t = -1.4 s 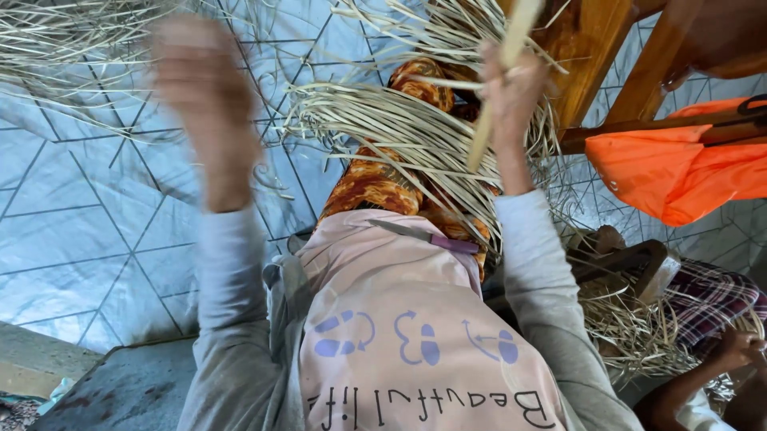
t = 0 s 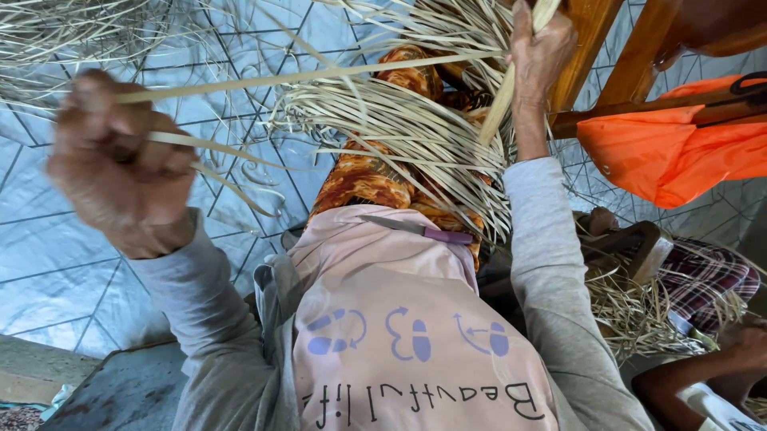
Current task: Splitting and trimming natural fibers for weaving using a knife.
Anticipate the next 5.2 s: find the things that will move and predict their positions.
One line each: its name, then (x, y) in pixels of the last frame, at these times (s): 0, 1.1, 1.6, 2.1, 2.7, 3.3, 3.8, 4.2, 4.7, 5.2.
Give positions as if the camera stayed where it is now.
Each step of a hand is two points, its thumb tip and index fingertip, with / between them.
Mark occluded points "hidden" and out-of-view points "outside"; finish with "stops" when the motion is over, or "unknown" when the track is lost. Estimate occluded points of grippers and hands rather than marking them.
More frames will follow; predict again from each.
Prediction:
flat bamboo stick: (519, 57) (533, 111) (631, 154) (684, 189) (523, 147) (590, 82) (580, 134) (490, 161) (563, 73) (567, 77)
long pale fiber strip: (288, 78) (302, 106) (311, 133) (353, 170) (472, 166) (454, 172) (441, 151) (437, 186) (466, 167) (472, 170)
left hand: (104, 103)/(90, 91) (249, 50)/(269, 43) (11, 112)/(7, 134) unknown
right hand: (521, 2)/(517, 30) (518, 81)/(529, 90) (605, 128)/(595, 133) (698, 160)/(697, 184) (491, 130)/(490, 150) (574, 56)/(568, 91) (567, 107)/(565, 102) (457, 132)/(464, 158) (584, 29)/(570, 53) (622, 34)/(599, 51)

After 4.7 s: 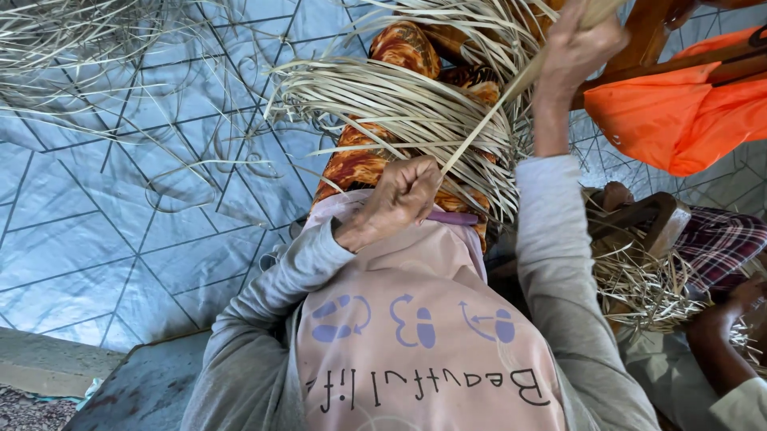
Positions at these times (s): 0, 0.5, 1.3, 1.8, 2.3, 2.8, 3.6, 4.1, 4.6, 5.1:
flat bamboo stick: (561, 42) (567, 47) (494, 123) (503, 131) (503, 137) (544, 132) (535, 79) (516, 92) (494, 77) hidden
long pale fiber strip: (461, 148) (469, 151) (464, 100) (473, 120) (474, 128) (454, 131) (452, 139) (439, 128) (464, 121) (446, 122)
left hand: (427, 180)/(416, 198) (429, 204)/(415, 214) (458, 103)/(456, 88) outside/(291, 11) (405, 60)/(421, 75) (441, 141)/(442, 150) (403, 174)/(393, 193) (444, 133)/(441, 101) (455, 134)/(452, 150) (435, 128)/(446, 122)
right hand: outside/(569, 20) outside/(601, 16) (451, 126)/(452, 124) (458, 129)/(470, 148) (461, 135)/(465, 152) (511, 111)/(507, 106) (525, 35)/(526, 69) (503, 54)/(507, 89) (481, 52)/(488, 91) (446, 138)/(460, 129)

